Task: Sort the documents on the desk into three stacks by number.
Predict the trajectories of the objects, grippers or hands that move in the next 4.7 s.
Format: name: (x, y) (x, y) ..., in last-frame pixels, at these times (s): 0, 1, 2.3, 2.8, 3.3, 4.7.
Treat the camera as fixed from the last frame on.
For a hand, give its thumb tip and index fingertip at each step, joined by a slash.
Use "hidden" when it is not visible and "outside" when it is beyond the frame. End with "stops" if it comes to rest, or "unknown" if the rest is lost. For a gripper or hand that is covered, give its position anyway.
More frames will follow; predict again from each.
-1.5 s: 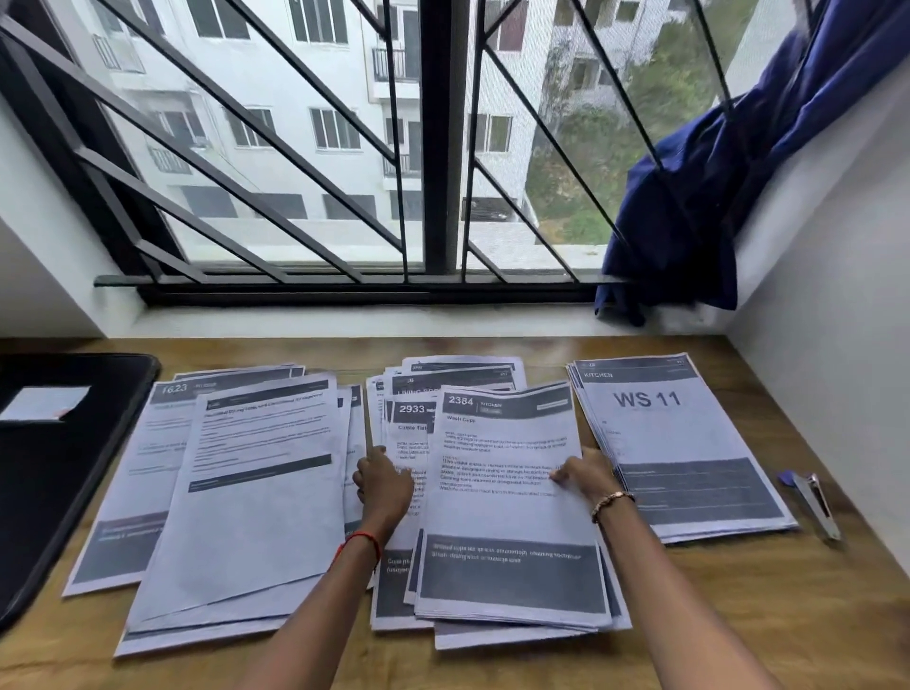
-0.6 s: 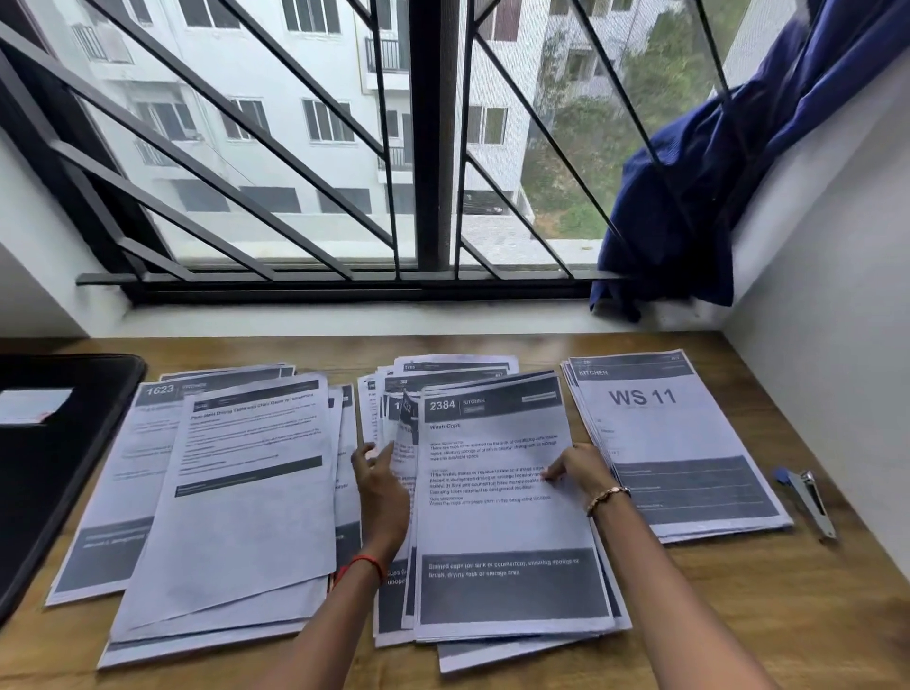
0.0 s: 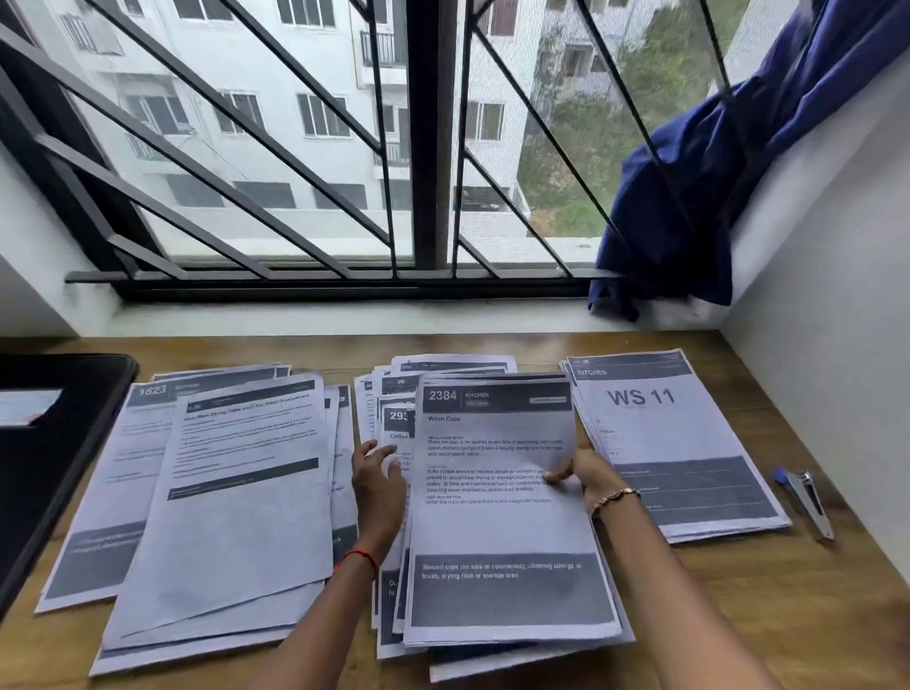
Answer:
paper stack headed 2384: (503, 498) (488, 378) (498, 514) (503, 539) (498, 543) (505, 552)
left hand: (392, 462)/(393, 448) (399, 330)/(419, 316) (417, 472)/(423, 445) (399, 482)/(383, 471) (394, 462)/(397, 489) (393, 469)/(404, 443)
right hand: (554, 481)/(550, 467) (541, 379)/(542, 355) (546, 465)/(544, 444) (552, 479)/(546, 467) (541, 486)/(538, 476) (540, 483)/(549, 464)

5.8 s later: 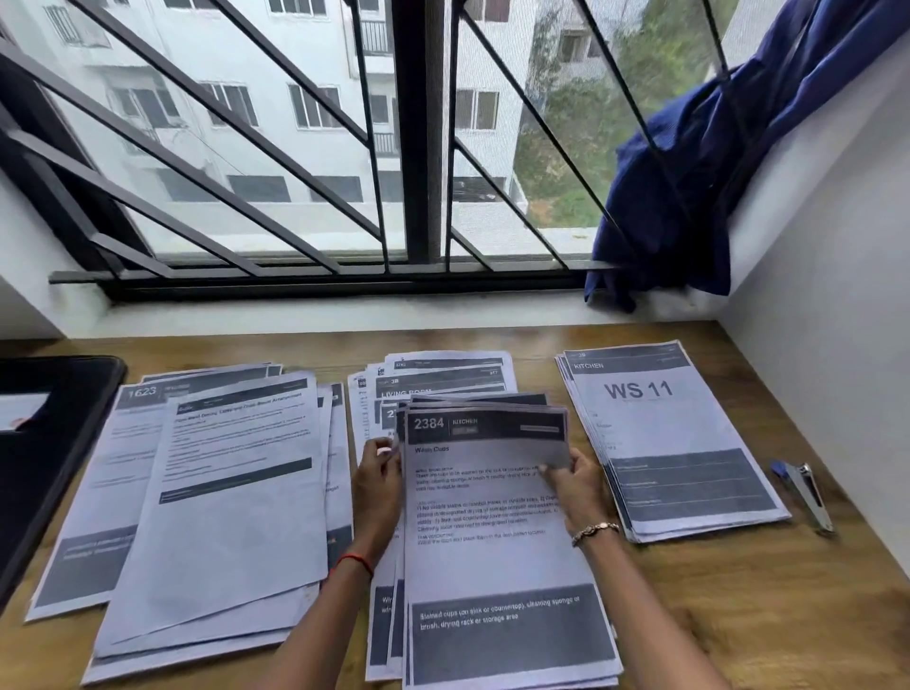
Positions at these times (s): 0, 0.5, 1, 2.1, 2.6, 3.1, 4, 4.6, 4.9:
paper stack headed 2384: (499, 538) (490, 517) (503, 509) (503, 511) (503, 511) (502, 507) (475, 402) (454, 380) (463, 381)
left hand: (396, 449)/(402, 447) (418, 437)/(413, 423) (401, 460)/(382, 451) (397, 475)/(398, 457) (403, 452)/(409, 443) (409, 445)/(410, 428) (414, 366)/(398, 336) (411, 388)/(404, 379) (424, 396)/(418, 384)
right hand: (540, 471)/(545, 452) (520, 452)/(535, 432) (535, 459)/(542, 436) (536, 464)/(543, 445) (537, 464)/(543, 445) (545, 466)/(549, 446) (523, 364)/(542, 347) (508, 386)/(516, 375) (507, 394)/(521, 385)

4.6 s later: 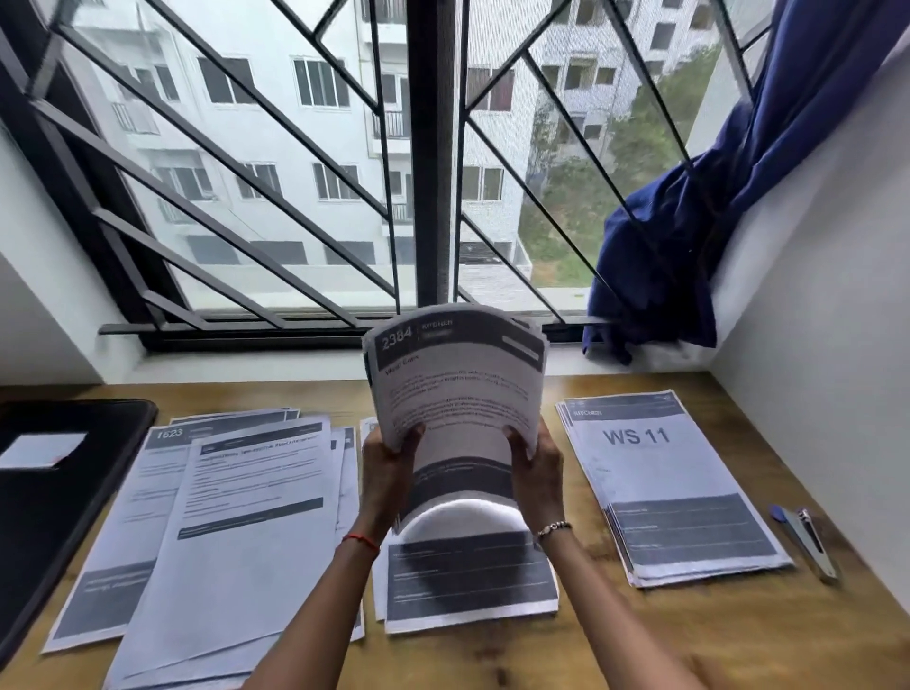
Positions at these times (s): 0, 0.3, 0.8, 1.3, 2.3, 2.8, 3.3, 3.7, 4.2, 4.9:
paper stack headed 2384: (458, 420) (465, 420) (474, 420) (443, 427) (357, 534) (379, 517) (444, 507) (474, 507) (430, 504) (290, 557)
WS 17 sheet: (464, 519) (464, 519) (464, 519) (464, 519) (467, 510) (512, 493) (660, 480) (661, 478) (674, 478) (674, 478)
left hand: (419, 426)/(412, 418) (430, 434)/(425, 424) (445, 446)/(436, 432) (408, 443)/(397, 408) (314, 561)/(318, 535) (338, 537)/(340, 512) (419, 521)/(414, 495) (453, 521)/(449, 499) (406, 525)/(401, 494) (248, 590)/(254, 557)
right hand: (507, 425)/(515, 415) (506, 433)/(520, 425) (527, 445)/(541, 429) (498, 438)/(507, 413) (524, 493)/(521, 484) (582, 478)/(574, 467) (738, 470)/(737, 460) (736, 464)/(729, 455) (595, 422)/(591, 427) (518, 481)/(514, 474)

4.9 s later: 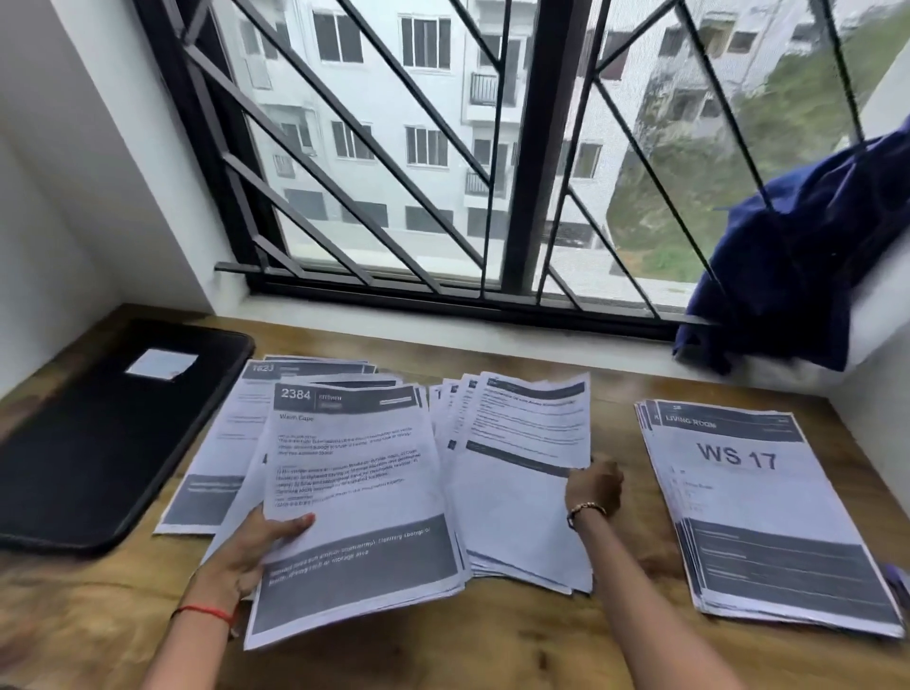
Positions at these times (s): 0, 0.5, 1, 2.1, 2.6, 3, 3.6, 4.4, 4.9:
paper stack headed 2384: (355, 501) (362, 504) (350, 514) (531, 501) (542, 503) stops
sheaf of text pages with thin dark bands: (520, 477) (528, 485) (492, 487) (709, 343) (454, 441) (362, 469) (342, 486) (368, 491) (376, 500)
loose text pages with thin dark bands: (253, 491) (253, 491) (253, 491) (253, 491) (253, 491) (253, 484) (262, 482) (274, 478) (291, 490)
left hand: (319, 521)/(326, 494) (324, 521)/(330, 495) (314, 532)/(321, 504) (494, 490)/(472, 472) (288, 446)/(293, 435) (255, 460)/(236, 464) (292, 443)/(285, 428) (295, 427)/(306, 421) (306, 418)/(310, 420)
right hand: (584, 476)/(580, 468) (577, 476)/(587, 473) (508, 472)/(535, 465) (754, 373)/(769, 360) (503, 428)/(506, 416) (410, 455)/(416, 438) (393, 470)/(397, 450) (427, 454)/(429, 440) (432, 460)/(436, 445)

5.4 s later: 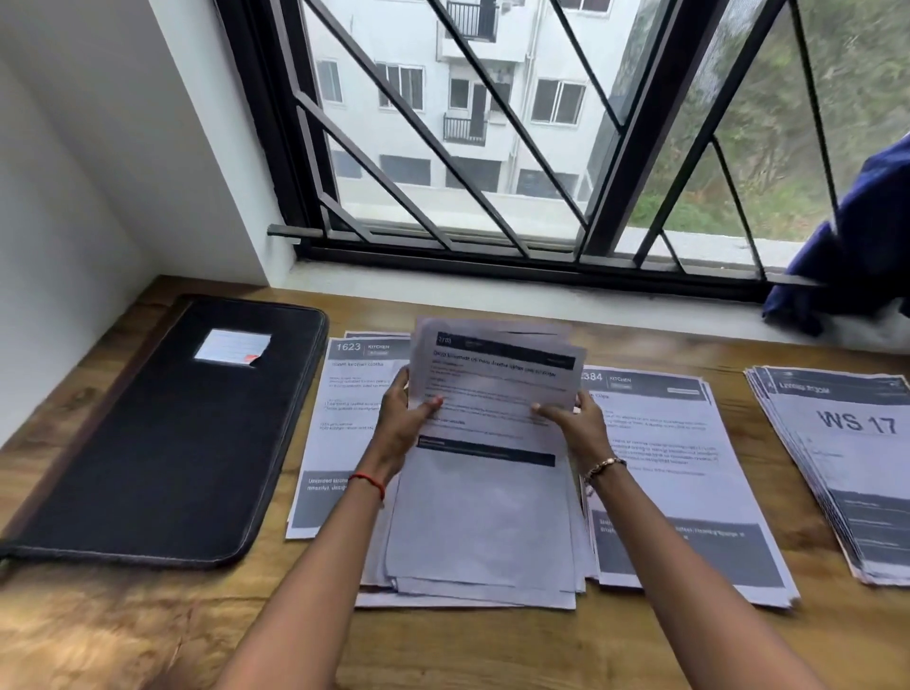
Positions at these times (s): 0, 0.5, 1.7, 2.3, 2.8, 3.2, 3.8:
sheaf of text pages with thin dark bands: (486, 462) (528, 459) (524, 470) (452, 391) (464, 340) (471, 319) (456, 332)
left hand: (446, 398)/(435, 367) (403, 402)/(380, 393) (407, 401)/(408, 407) (408, 358)/(390, 320) (426, 331)/(372, 298) (426, 339)/(386, 319) (414, 347)/(364, 313)
right hand: (531, 409)/(550, 387) (569, 426)/(575, 407) (565, 438)/(566, 428) (486, 363)/(523, 328) (507, 337)/(530, 323) (521, 355)/(535, 340) (517, 367)/(525, 353)

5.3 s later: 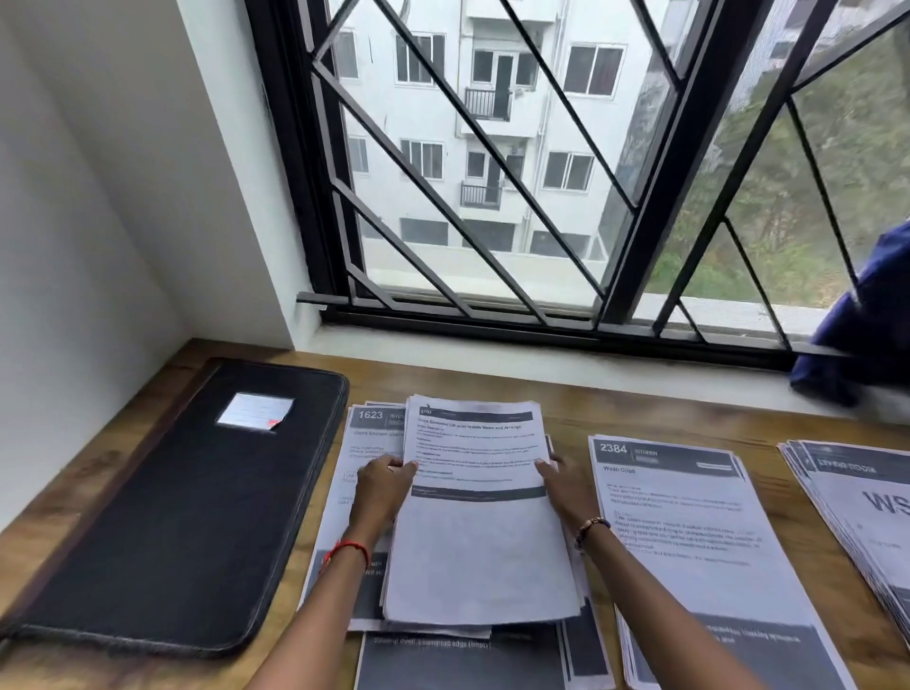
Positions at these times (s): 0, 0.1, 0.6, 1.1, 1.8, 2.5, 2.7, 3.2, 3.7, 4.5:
sheaf of text pages with thin dark bands: (479, 505) (480, 507) (483, 492) (487, 408) (473, 408) (454, 458) (460, 519) (462, 524) (444, 507) (324, 540)
document headed 1623: (348, 505) (348, 505) (348, 505) (348, 505) (348, 505) (348, 505) (348, 505) (348, 505) (348, 505) (441, 520)
left hand: (414, 458)/(413, 463) (413, 455)/(410, 441) (411, 433)/(412, 437) (419, 407)/(403, 385) (401, 398)/(375, 357) (387, 428)/(373, 388) (392, 479)/(385, 442) (403, 480)/(396, 455) (386, 487)/(388, 465) (260, 526)/(257, 504)
right hand: (537, 460)/(536, 455) (539, 456)/(535, 445) (534, 440)/(531, 436) (539, 420)/(552, 409) (539, 398)/(542, 386) (523, 430)/(540, 404) (520, 486)/(546, 446) (521, 489)/(535, 460) (526, 467)/(507, 459) (487, 511)/(485, 499)

